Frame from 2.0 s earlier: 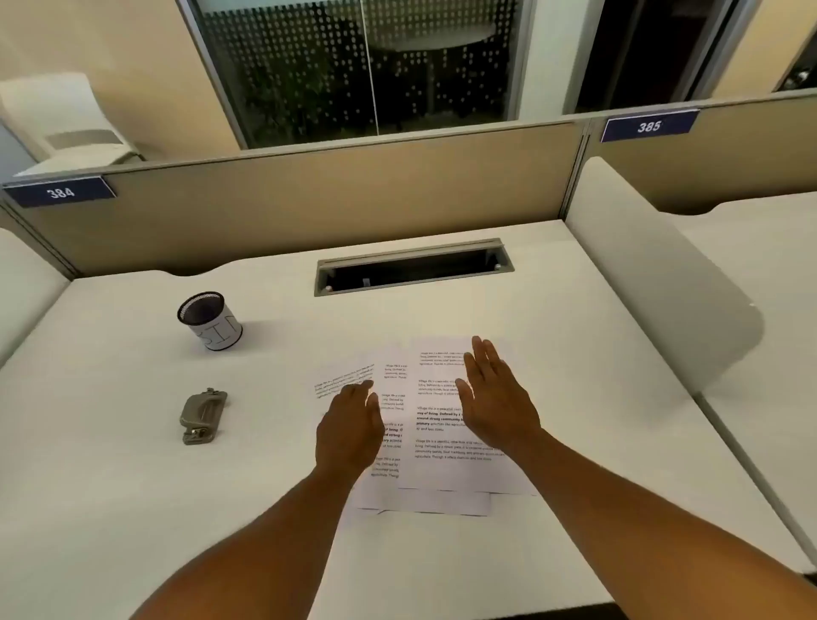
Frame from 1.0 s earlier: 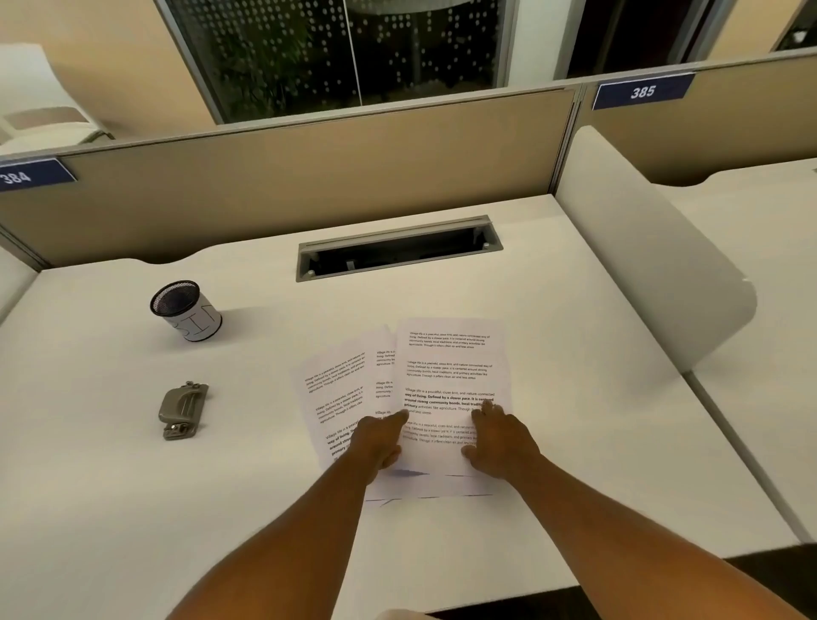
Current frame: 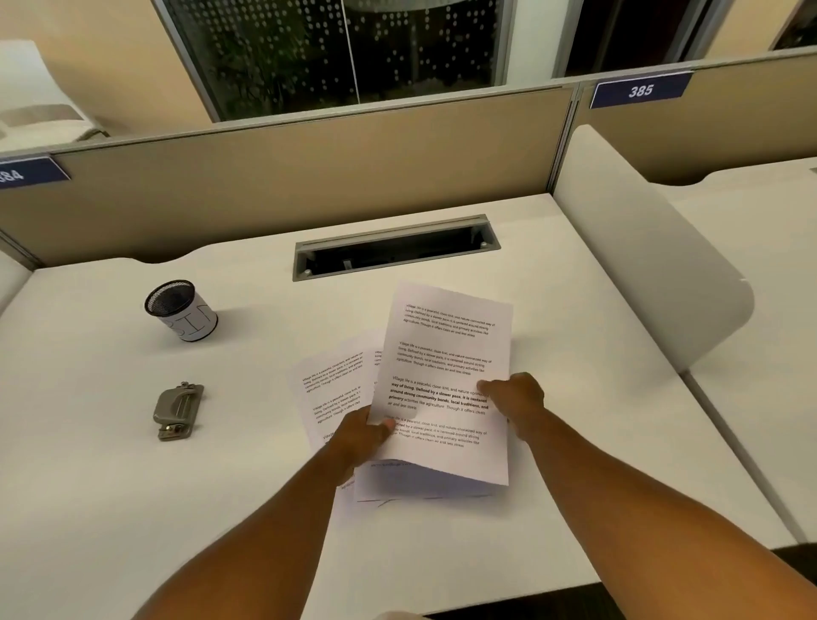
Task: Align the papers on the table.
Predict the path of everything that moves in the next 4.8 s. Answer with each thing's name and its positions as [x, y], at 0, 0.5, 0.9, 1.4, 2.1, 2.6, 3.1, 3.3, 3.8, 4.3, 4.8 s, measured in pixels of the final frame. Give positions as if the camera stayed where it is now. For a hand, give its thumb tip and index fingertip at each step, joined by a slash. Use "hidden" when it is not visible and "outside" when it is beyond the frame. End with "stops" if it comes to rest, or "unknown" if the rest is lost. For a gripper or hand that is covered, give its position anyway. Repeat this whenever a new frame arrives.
printed white paper sheets: [444, 381] [456, 380] [466, 390] [469, 396] [447, 419] [427, 414] [426, 405] [427, 401] [428, 378] [435, 386] [425, 388]
left hand: [394, 420]/[390, 408] [377, 422]/[355, 414] [402, 432]/[348, 421] [402, 433]/[350, 424] [394, 437]/[357, 424] [397, 439]/[357, 427] [374, 417]/[378, 409] [367, 411]/[382, 407] [350, 422]/[309, 435] [359, 434]/[316, 443] [338, 404]/[335, 398]
right hand: [478, 386]/[497, 385] [513, 389]/[511, 383] [523, 396]/[523, 389] [526, 400]/[522, 393] [482, 417]/[489, 408] [442, 406]/[453, 398] [452, 395]/[470, 384] [450, 390]/[462, 380] [470, 375]/[473, 360] [472, 378]/[475, 365] [470, 375]/[468, 363]

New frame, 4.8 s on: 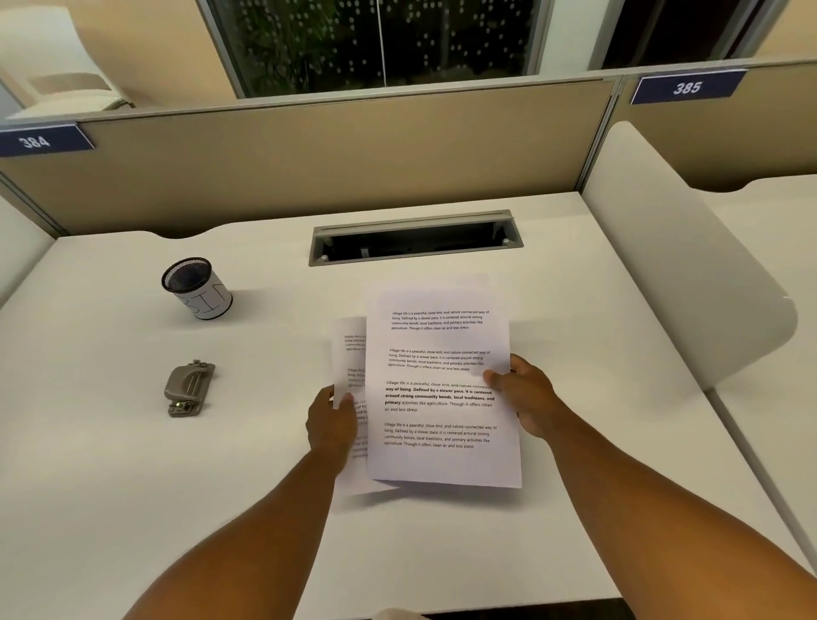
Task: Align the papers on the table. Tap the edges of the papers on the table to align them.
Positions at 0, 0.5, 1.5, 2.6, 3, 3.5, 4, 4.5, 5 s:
printed white paper sheets: [438, 386] [420, 377] [412, 329] [411, 320] [411, 322] [411, 326] [423, 327] [447, 292] [411, 299]
left hand: [348, 395]/[345, 388] [358, 379]/[370, 372] [373, 337]/[371, 327] [372, 318]/[370, 305] [369, 318]/[367, 305] [370, 330]/[368, 317] [365, 334]/[362, 331] [357, 328]/[349, 322] [352, 314]/[345, 307]
right hand: [484, 376]/[483, 363] [471, 368]/[467, 352] [457, 329]/[462, 315] [464, 326]/[469, 310] [466, 321]/[472, 307] [464, 329]/[471, 314] [481, 326]/[481, 318] [488, 324]/[492, 310] [452, 340]/[456, 319]

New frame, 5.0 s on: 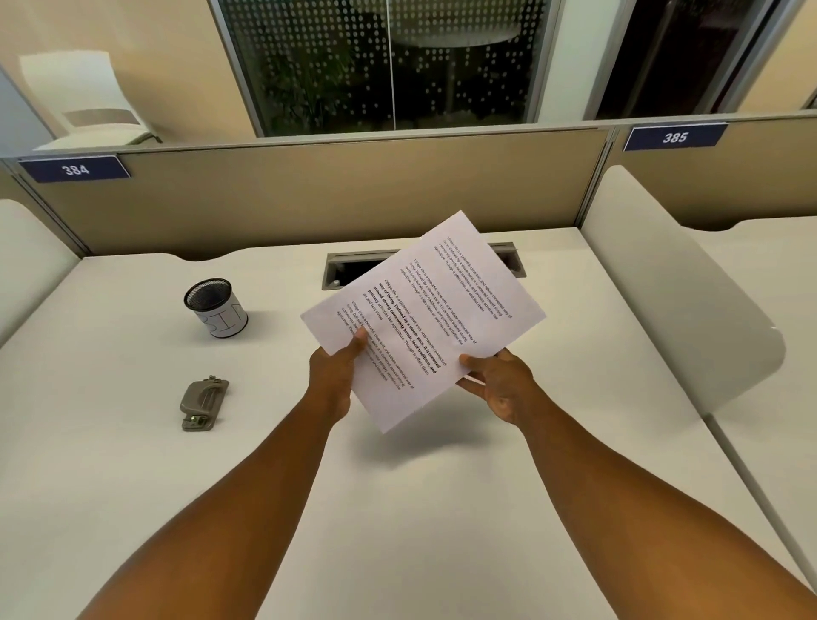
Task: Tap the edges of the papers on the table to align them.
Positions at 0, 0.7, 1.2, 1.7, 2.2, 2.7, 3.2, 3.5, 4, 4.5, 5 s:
printed white paper sheets: [423, 321] [420, 329] [424, 348] [422, 346] [421, 349] [426, 358] [434, 327] [422, 315] [408, 297] [422, 322] [427, 343]
left hand: [368, 333]/[360, 326] [361, 327]/[355, 319] [364, 350]/[359, 338] [361, 348]/[357, 339] [358, 349]/[355, 342] [355, 360]/[358, 361] [354, 346]/[344, 337] [377, 333]/[364, 317] [379, 316]/[374, 302] [384, 327]/[385, 317] [385, 346]/[389, 338]
right hand: [460, 360]/[464, 341] [487, 354]/[491, 341] [486, 358]/[492, 344] [489, 354]/[494, 340] [490, 350]/[492, 337] [496, 347]/[495, 339] [498, 345]/[499, 331] [482, 348]/[484, 328] [479, 358]/[486, 340] [470, 365]/[473, 351] [470, 360]/[471, 346]

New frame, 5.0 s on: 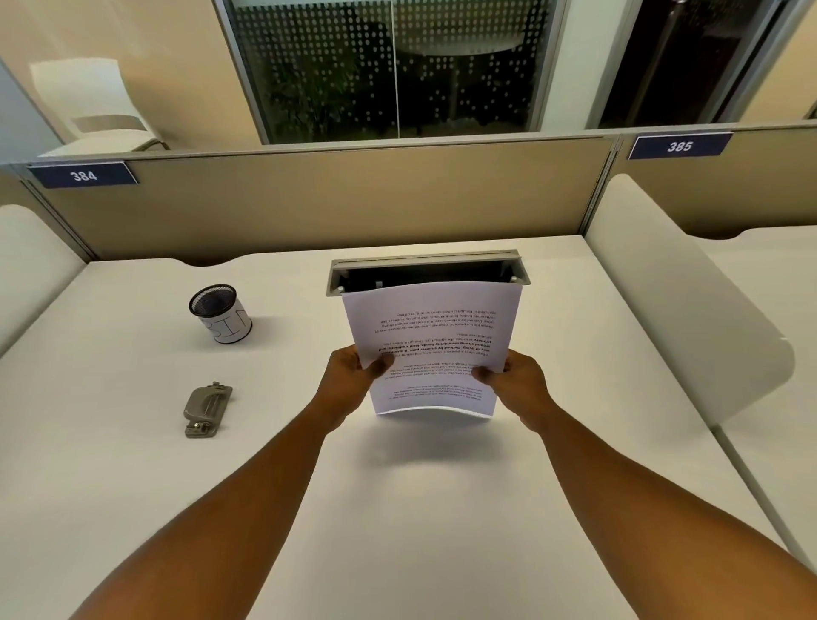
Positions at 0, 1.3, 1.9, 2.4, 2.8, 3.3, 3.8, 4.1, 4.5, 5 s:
printed white paper sheets: [433, 352] [431, 355] [459, 318] [453, 295] [438, 302] [425, 336] [433, 365] [430, 361] [429, 363] [426, 374]
left hand: [391, 355]/[394, 346] [389, 361]/[390, 352] [377, 354]/[371, 346] [386, 341]/[383, 333] [374, 335]/[373, 325] [359, 342]/[359, 335] [368, 370]/[364, 354] [361, 363]/[360, 353] [362, 360]/[360, 351] [360, 393]/[360, 380]
right hand: [475, 369]/[476, 355] [474, 368]/[476, 354] [488, 348]/[490, 333] [472, 346]/[477, 321] [481, 350]/[485, 333] [506, 368]/[515, 358] [500, 383]/[506, 369] [500, 373]/[506, 361] stops

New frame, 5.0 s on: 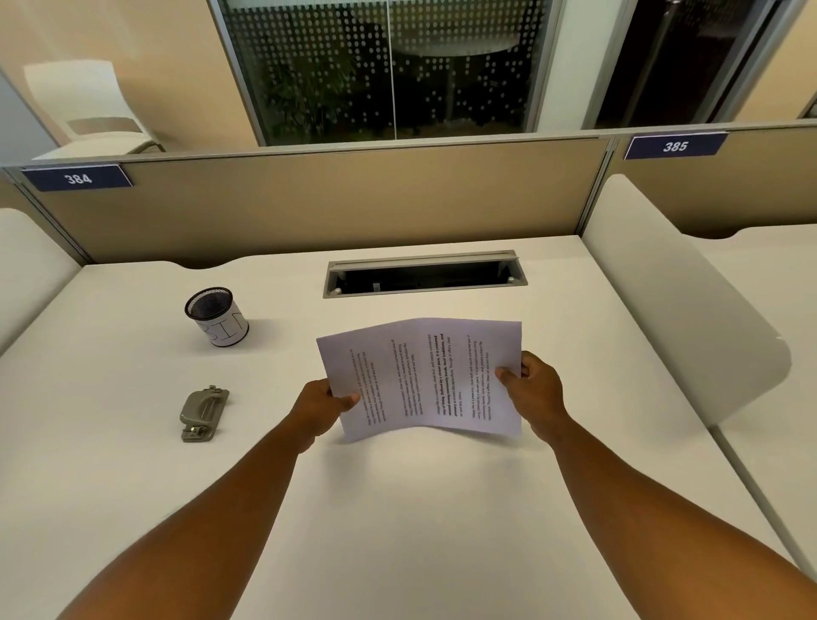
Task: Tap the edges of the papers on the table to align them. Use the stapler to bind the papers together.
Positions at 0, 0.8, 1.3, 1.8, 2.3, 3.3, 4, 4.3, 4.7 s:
printed white paper sheets: [424, 376] [446, 315] [431, 304] [419, 328] [438, 365] [436, 371] [422, 368] stops
grey metal hole punch: [203, 413] [203, 413] [203, 413] [203, 413] [203, 413] [203, 413] [205, 412] [206, 412] [233, 398]
left hand: [357, 396]/[357, 382] [371, 336]/[370, 332] [392, 324]/[389, 314] [383, 332]/[383, 323] [402, 349]/[403, 346] [246, 368]/[243, 371] [181, 396]/[182, 421] [182, 394]/[189, 421] [218, 377]/[216, 406]
right hand: [500, 369]/[501, 362] [513, 363]/[516, 346] [486, 373]/[493, 343] [500, 372]/[508, 356] [491, 370]/[491, 363] [473, 369]/[470, 361] [459, 366]/[455, 358] stops

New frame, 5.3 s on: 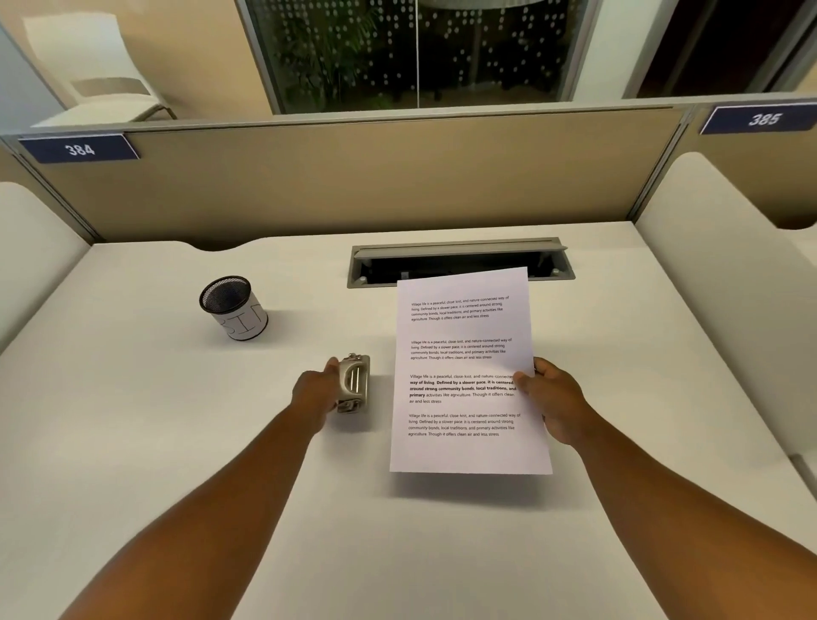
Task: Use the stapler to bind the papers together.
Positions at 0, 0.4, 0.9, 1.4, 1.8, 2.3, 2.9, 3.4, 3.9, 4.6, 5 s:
printed white paper sheets: [468, 372] [470, 377] [471, 382] [469, 386] [474, 396] [483, 408] [484, 412] [484, 415] [484, 420] stops
grey metal hole punch: [351, 382] [384, 380] [389, 384] [398, 386] [408, 396] [416, 407] stops
left hand: [334, 358]/[338, 384] [365, 355]/[371, 381] [376, 358]/[376, 387] [385, 360]/[383, 390] [395, 372]/[391, 400] [408, 381]/[398, 409] [406, 381]/[398, 408] [408, 380]/[401, 406] [414, 386]/[407, 404] [415, 387]/[409, 406] [419, 381]/[406, 398]
right hand: [516, 378]/[509, 366] [520, 381]/[512, 370] [522, 383]/[514, 370] [518, 385]/[512, 372] [523, 394]/[515, 383] [532, 408]/[521, 396] [536, 412]/[523, 397] [533, 412]/[522, 398] [538, 409]/[529, 402] [489, 405]/[502, 388] [486, 414]/[495, 388]

